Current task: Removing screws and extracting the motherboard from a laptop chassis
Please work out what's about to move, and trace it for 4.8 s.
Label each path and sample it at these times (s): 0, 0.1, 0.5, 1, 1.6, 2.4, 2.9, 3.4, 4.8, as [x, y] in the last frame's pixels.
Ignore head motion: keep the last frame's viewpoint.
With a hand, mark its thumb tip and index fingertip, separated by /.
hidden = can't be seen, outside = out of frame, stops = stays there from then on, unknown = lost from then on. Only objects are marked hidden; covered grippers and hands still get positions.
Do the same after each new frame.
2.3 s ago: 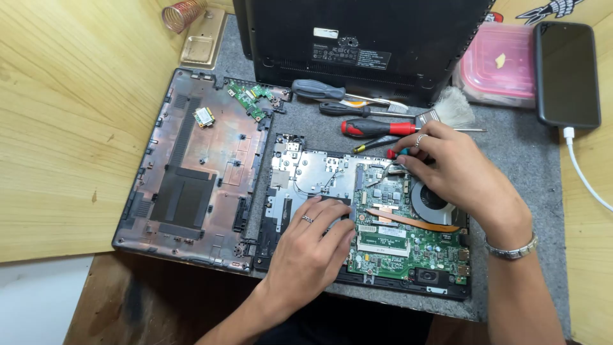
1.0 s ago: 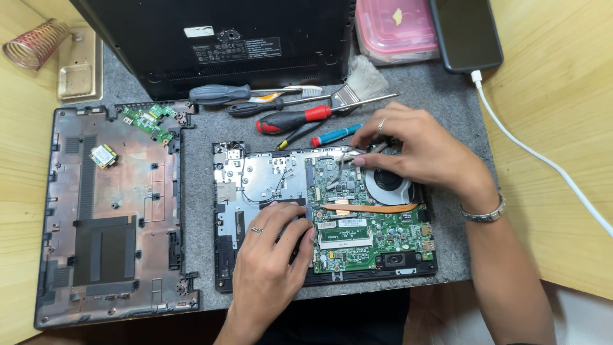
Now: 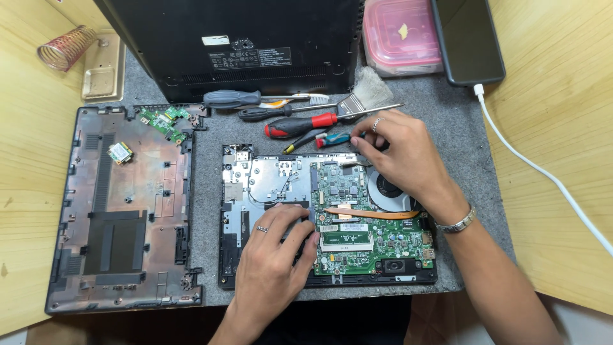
small teal screwdriver with red cap: [340, 139] [340, 139] [340, 139] [343, 127] [297, 144] [289, 135] [293, 137] hidden hidden
gray wrapped laptop display cable: [358, 158] [357, 159] [355, 160] [351, 157] [346, 157] [345, 158] [344, 157] [344, 157] hidden
left hand: [315, 234]/[311, 227] [316, 240]/[313, 231] [300, 160]/[299, 159] [330, 136]/[325, 117] [294, 149]/[303, 144] [292, 147]/[296, 138] [294, 148]/[302, 141] [303, 145]/[311, 146] [305, 135]/[295, 140]
right hand: [353, 141]/[354, 139] [351, 143]/[352, 141] [358, 153]/[355, 150] [362, 158]/[358, 155] [355, 158]/[355, 154] [359, 158]/[356, 154] [358, 159]/[355, 155] [357, 160]/[355, 156] [312, 152]/[312, 152]

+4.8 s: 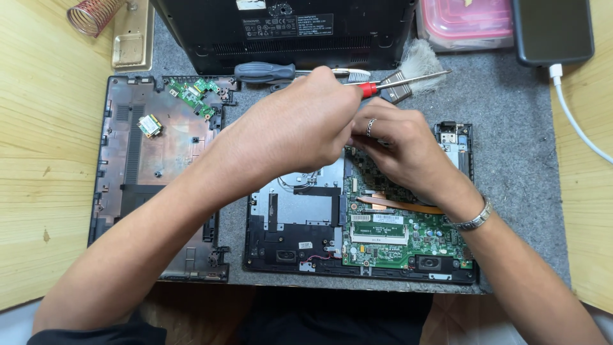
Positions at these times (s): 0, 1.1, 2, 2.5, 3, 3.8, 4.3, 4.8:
small teal screwdriver with red cap: hidden hidden hidden hidden hidden [367, 83] [328, 89] [294, 213]
left hand: [342, 118]/[330, 123] [384, 125]/[376, 90] [356, 124]/[343, 107] [341, 120]/[335, 117] [372, 132]/[379, 96] [393, 80]/[381, 64] [359, 86]/[337, 75] [275, 190]/[269, 193]
right hand: [348, 137]/[348, 137] [354, 144]/[351, 146] [349, 149]/[346, 144] [351, 146]/[345, 138] [355, 141]/[353, 137] [357, 147]/[350, 136] [353, 153]/[355, 149] [366, 129]/[368, 129]

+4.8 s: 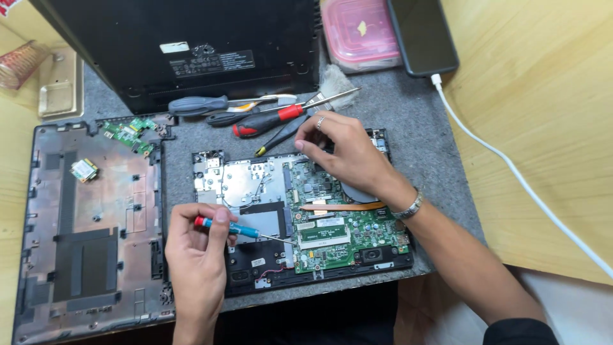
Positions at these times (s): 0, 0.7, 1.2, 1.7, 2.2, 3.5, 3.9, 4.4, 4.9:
small teal screwdriver with red cap: [243, 230] [253, 229] [249, 220] [249, 176] [266, 186] [265, 183] [267, 190] [286, 196] [284, 195]
left hand: [221, 211]/[216, 215] [236, 209]/[225, 213] [230, 209]/[219, 209] [256, 175]/[245, 152] [281, 193]/[275, 155] [279, 189]/[271, 157] [282, 198]/[274, 162] [297, 207]/[297, 175] [292, 205]/[298, 176]
right hand: [297, 144]/[298, 143] [441, 194]/[441, 189] [469, 205]/[459, 193] [302, 166]/[286, 153] [306, 181]/[291, 174] [315, 221]/[326, 195] [315, 215]/[328, 191] [314, 214]/[325, 192] [314, 215]/[323, 194]

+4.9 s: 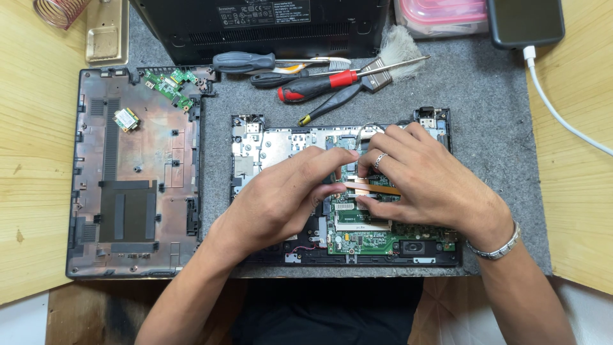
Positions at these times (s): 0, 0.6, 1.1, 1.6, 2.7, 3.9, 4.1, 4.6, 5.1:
left hand: [338, 187]/[351, 157] [335, 180]/[343, 149] [337, 189]/[353, 162] [353, 195]/[351, 186] [328, 190]/[344, 180] [349, 175]/[367, 170] [307, 216]/[361, 196] [347, 186]/[352, 188] [343, 197]/[355, 194]
right hand: [355, 199]/[368, 178] [354, 199]/[368, 177] [355, 199]/[369, 173] [344, 201]/[347, 194] [344, 195]/[354, 192] [347, 206]/[343, 182] [360, 192]/[346, 145] [345, 215]/[330, 137] [348, 198]/[333, 159]

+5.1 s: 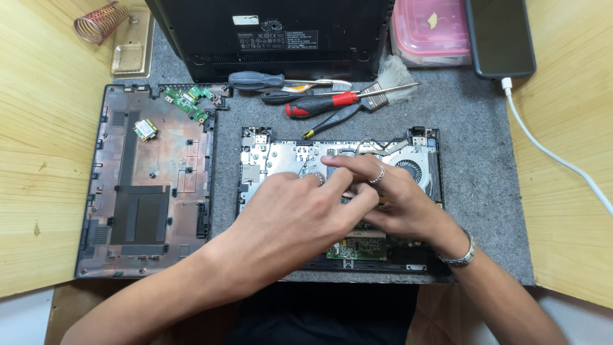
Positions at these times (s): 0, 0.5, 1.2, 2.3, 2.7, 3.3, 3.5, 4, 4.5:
small teal screwdriver with red cap: hidden hidden [312, 197] [289, 229] [289, 228] [288, 231] [282, 224] [277, 217] hidden
left hand: [341, 198]/[351, 195] [332, 217]/[356, 199] [322, 177]/[312, 166] [277, 211]/[277, 208] [278, 210]/[277, 207] [277, 213]/[276, 208] [268, 210]/[268, 206] [265, 214]/[266, 218] [298, 248]/[304, 246]
right hand: [345, 202]/[332, 164] [343, 210]/[323, 157] [337, 211]/[334, 194] [486, 209]/[492, 206] [488, 193]/[490, 196] [489, 183]/[493, 171] [506, 188]/[500, 172] [394, 217]/[389, 206] [376, 233]/[373, 207]

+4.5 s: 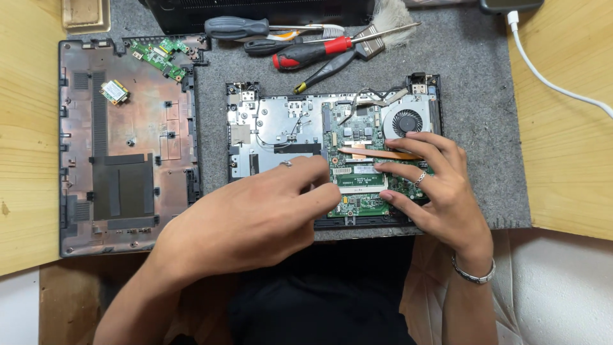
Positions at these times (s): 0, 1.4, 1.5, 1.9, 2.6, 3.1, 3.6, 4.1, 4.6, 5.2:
left hand: [305, 210]/[311, 207] [371, 233]/[372, 245] [371, 231]/[366, 240] [345, 221]/[362, 225] [330, 215]/[354, 218] [330, 214]/[359, 220] [321, 204]/[367, 202] [352, 208]/[360, 201] [338, 229]/[382, 222] [350, 212]/[366, 206]
right hand: [381, 192]/[378, 166] [391, 184]/[383, 167] [394, 181]/[387, 167] [354, 202]/[357, 202] [348, 203]/[352, 203] [350, 199]/[356, 203] [348, 208]/[349, 198] [348, 204]/[347, 200] [350, 204]/[354, 217] [354, 213]/[347, 199]

